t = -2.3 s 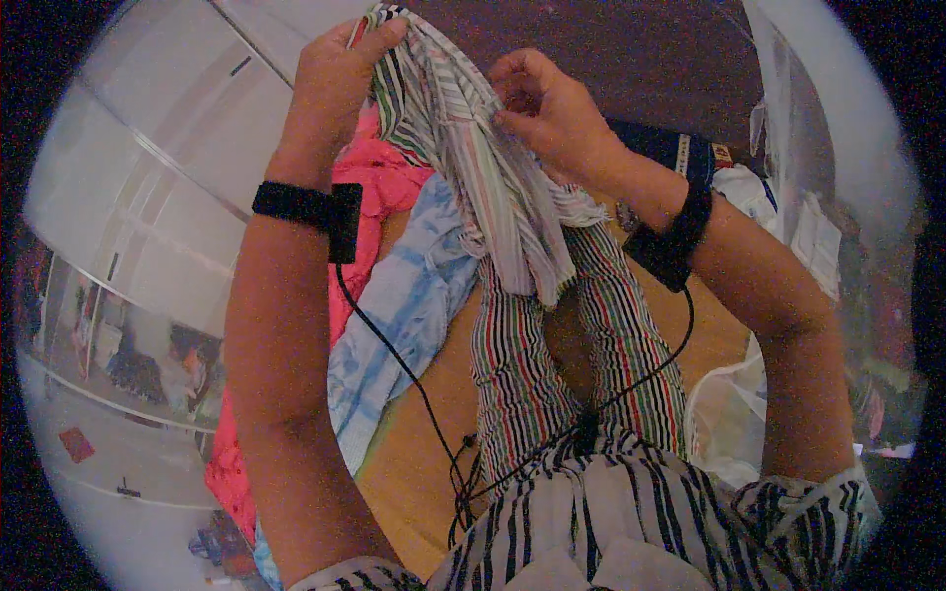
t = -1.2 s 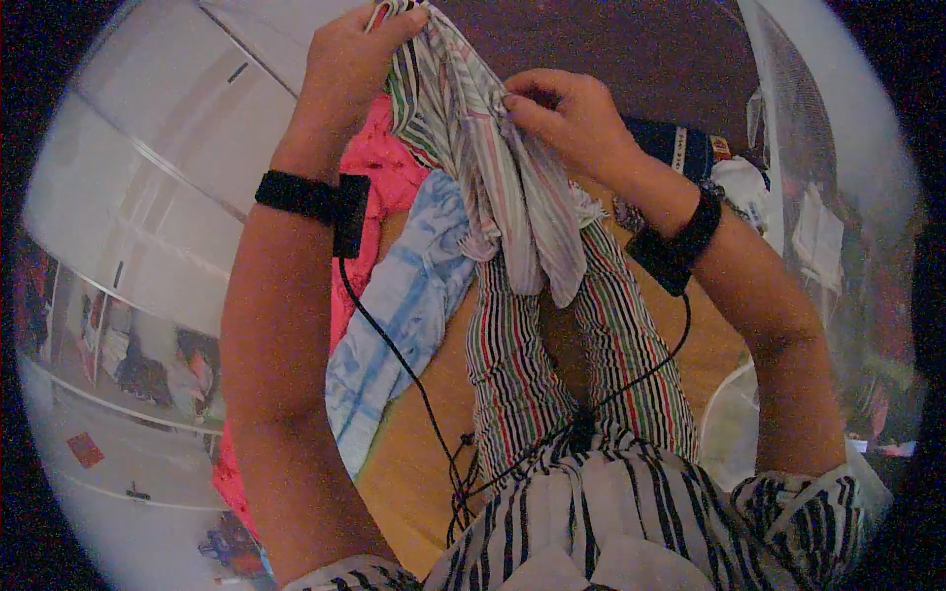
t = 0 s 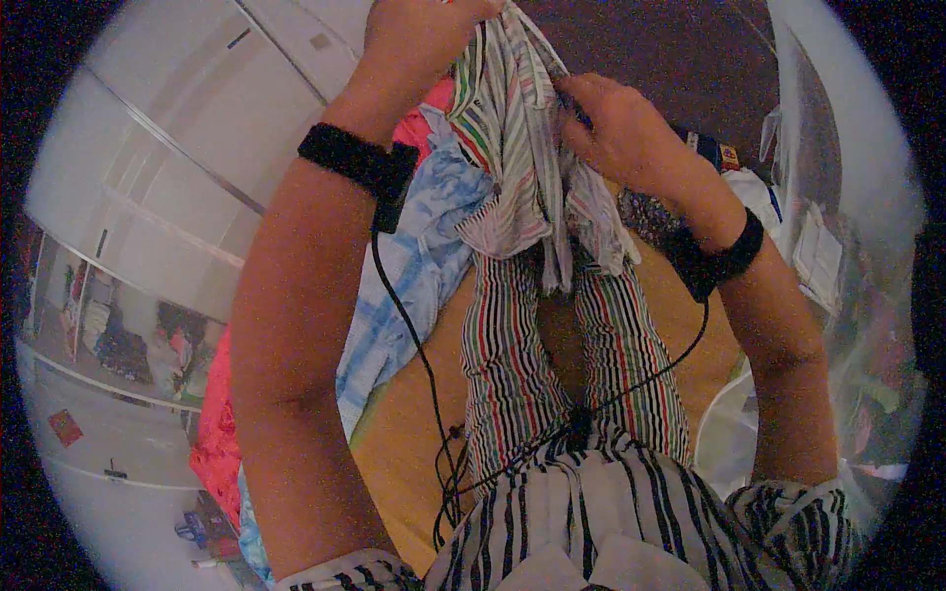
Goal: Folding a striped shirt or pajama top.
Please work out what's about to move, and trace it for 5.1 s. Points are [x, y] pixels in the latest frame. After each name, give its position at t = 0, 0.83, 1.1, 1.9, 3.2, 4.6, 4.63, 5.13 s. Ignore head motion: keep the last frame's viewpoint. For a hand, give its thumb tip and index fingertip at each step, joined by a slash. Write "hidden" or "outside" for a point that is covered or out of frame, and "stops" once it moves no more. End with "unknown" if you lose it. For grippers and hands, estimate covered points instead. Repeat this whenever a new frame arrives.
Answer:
striped pajama pants: [525, 148] [530, 150] [542, 106] [515, 155] [485, 105] [461, 235] [459, 236] [447, 222]
left hand: outside/[479, 24] [491, 6]/[479, 32] outside outside/[457, 7] outside [445, 145]/[431, 136] [442, 145]/[428, 135] [401, 138]/[394, 129]
right hand: [560, 122]/[568, 94] [568, 99]/[575, 94] outside [533, 124]/[562, 81] outside/[544, 10] [475, 190]/[473, 176] [477, 199]/[477, 184] [536, 276]/[545, 267]

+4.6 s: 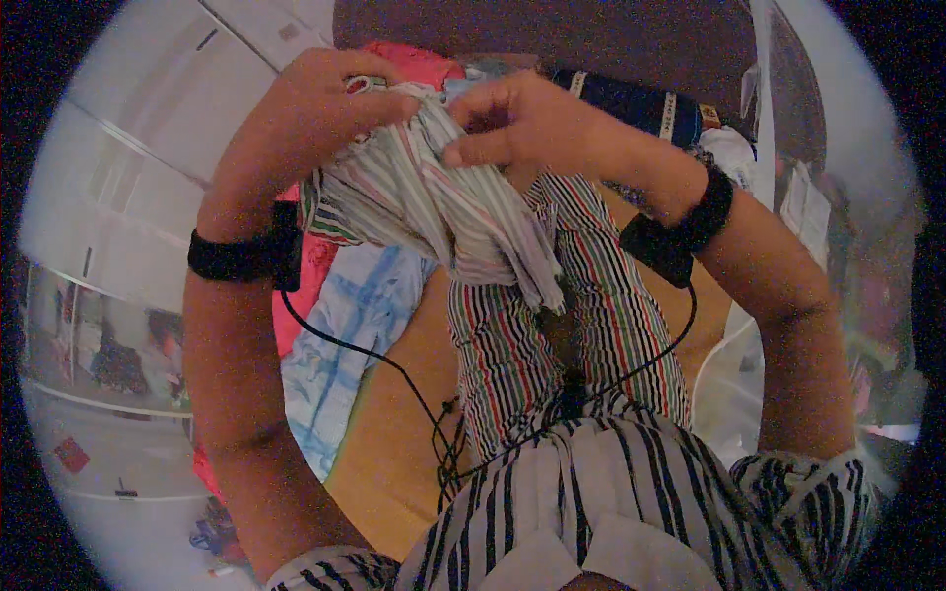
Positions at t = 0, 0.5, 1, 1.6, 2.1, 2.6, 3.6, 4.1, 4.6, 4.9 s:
striped pajama pants: [436, 199] [423, 186] [444, 186] [420, 174] [413, 177] [529, 173] [496, 282] [492, 292] [496, 259] [493, 276]
left hand: [412, 105]/[398, 97] [368, 101]/[362, 95] [358, 104]/[357, 96] [368, 73]/[364, 66] [322, 75]/[316, 72] [383, 180]/[378, 170] [403, 355]/[407, 348] [430, 358]/[433, 347] [533, 315]/[538, 287] [616, 296]/[623, 271]
right hand: [453, 159]/[453, 145] [521, 239]/[530, 229] [567, 191]/[559, 180] [527, 297]/[528, 279] [566, 242]/[565, 232] [687, 172]/[681, 156] [658, 248]/[647, 235] [643, 246]/[640, 244] [662, 247]/[651, 242] [671, 265]/[666, 260]

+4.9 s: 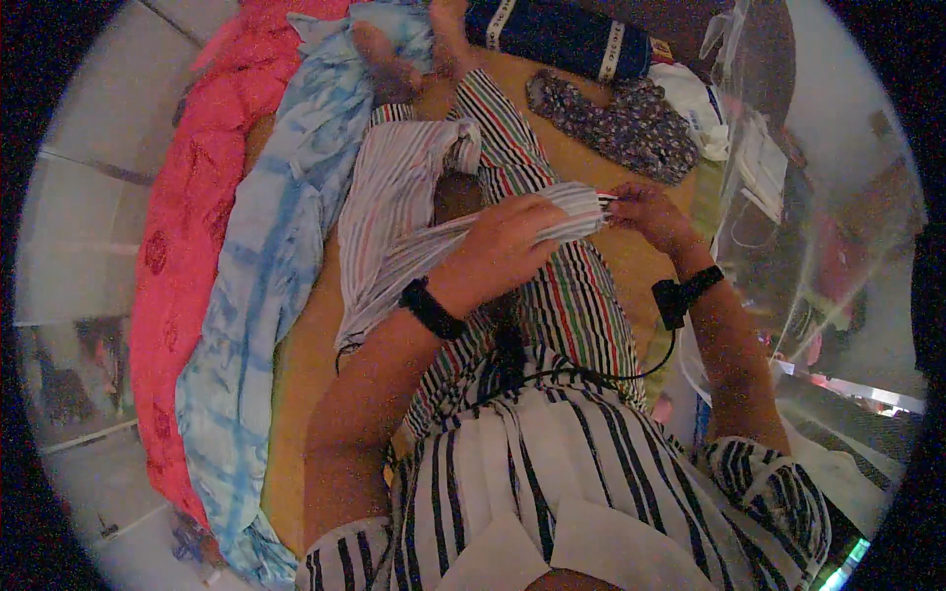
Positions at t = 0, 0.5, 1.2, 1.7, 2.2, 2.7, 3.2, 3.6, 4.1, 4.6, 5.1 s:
striped pajama pants: [399, 229] [404, 242] [401, 243] [401, 245] [398, 243] [402, 243] [408, 253] [410, 251] [409, 247] [409, 233] [417, 240]
left hand: [551, 247]/[558, 216] [581, 219]/[570, 185] [590, 231]/[579, 191] [576, 208]/[567, 197] [568, 192]/[559, 183] [587, 230]/[582, 218] [603, 275]/[606, 263] [607, 274]/[610, 260] [583, 267]/[580, 253] [477, 283]/[478, 260] [460, 315]/[453, 281]
right hand: [613, 205]/[605, 199] [623, 189]/[617, 182] [613, 186]/[607, 179] [634, 171]/[622, 174] [597, 197]/[594, 181] [625, 182]/[618, 182] [624, 262]/[623, 245] [635, 256]/[635, 217] [643, 250]/[643, 237] [645, 231]/[647, 220] [649, 228]/[646, 216]

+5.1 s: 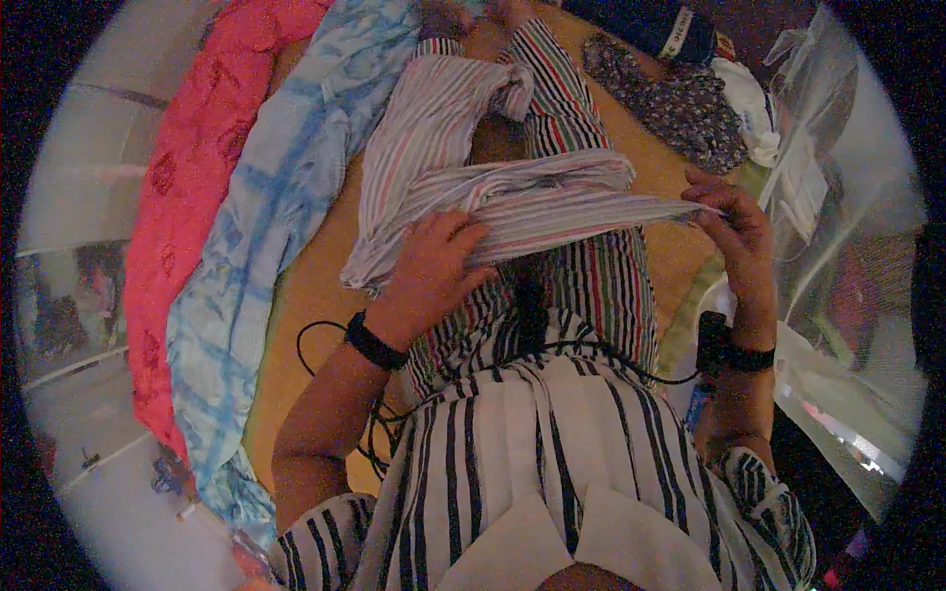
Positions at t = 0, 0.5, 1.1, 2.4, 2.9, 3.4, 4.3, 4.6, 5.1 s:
striped pajama pants: [451, 180] [448, 187] [427, 147] [437, 130] [438, 186] stops
left hand: [484, 270]/[483, 232] [459, 277]/[457, 262] [613, 161]/[603, 131] [612, 109]/[606, 106] [612, 221]/[615, 204] [636, 208]/[636, 194] [628, 199]/[631, 182] [636, 231]/[640, 203] [634, 174]/[621, 165]
right hand: [701, 216]/[701, 203] [698, 220]/[697, 209] [662, 256]/[654, 247] [674, 211]/[674, 165] [653, 232]/[649, 178] [643, 233]/[643, 203] [659, 224]/[654, 212] [660, 225]/[652, 211] [651, 236]/[654, 203]

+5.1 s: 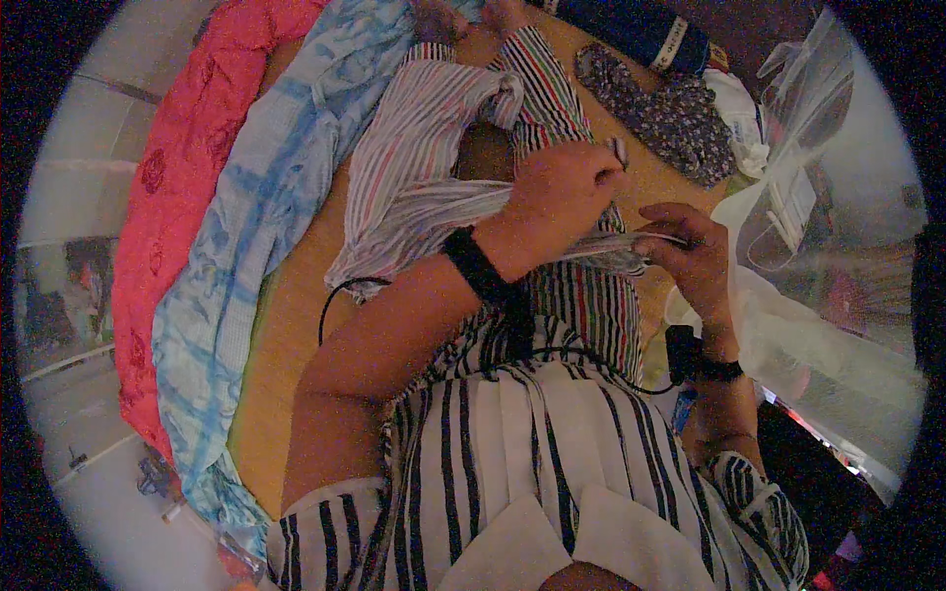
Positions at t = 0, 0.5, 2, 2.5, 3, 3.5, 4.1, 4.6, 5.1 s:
striped pajama pants: [421, 195] [423, 197] [408, 201] [435, 205] [434, 199] [433, 179] outside hidden outside
left hand: [624, 181]/[611, 172] [625, 208]/[620, 204] [562, 253]/[568, 224] [331, 313]/[318, 274] [367, 295]/[359, 258] [349, 281]/[346, 262] outside unknown
right hand: [640, 243]/[643, 210] [641, 237]/[644, 218] [642, 239]/[635, 210] [703, 184]/[701, 168] [714, 164]/[714, 146] [717, 110]/[713, 98] unknown

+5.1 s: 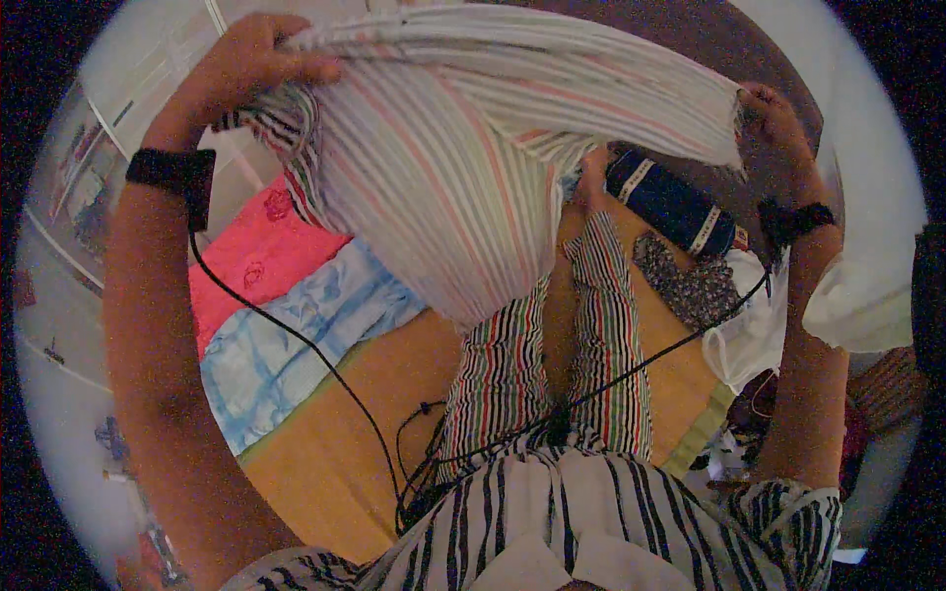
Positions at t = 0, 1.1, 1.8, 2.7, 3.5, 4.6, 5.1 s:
striped pajama pants: [473, 133] [493, 72] [491, 89] [534, 231] [534, 293] [522, 288] [522, 291]
left hand: [322, 60]/[306, 45] outside [310, 27]/[321, 10] [337, 232]/[332, 233] [582, 333]/[584, 278] [595, 315]/[589, 321] [594, 321]/[593, 325]
right hand: [742, 95]/[734, 93] [720, 70]/[713, 71] [757, 96]/[747, 92] [727, 197]/[719, 189] [647, 302]/[639, 293] [625, 291]/[621, 293] [619, 301]/[618, 294]

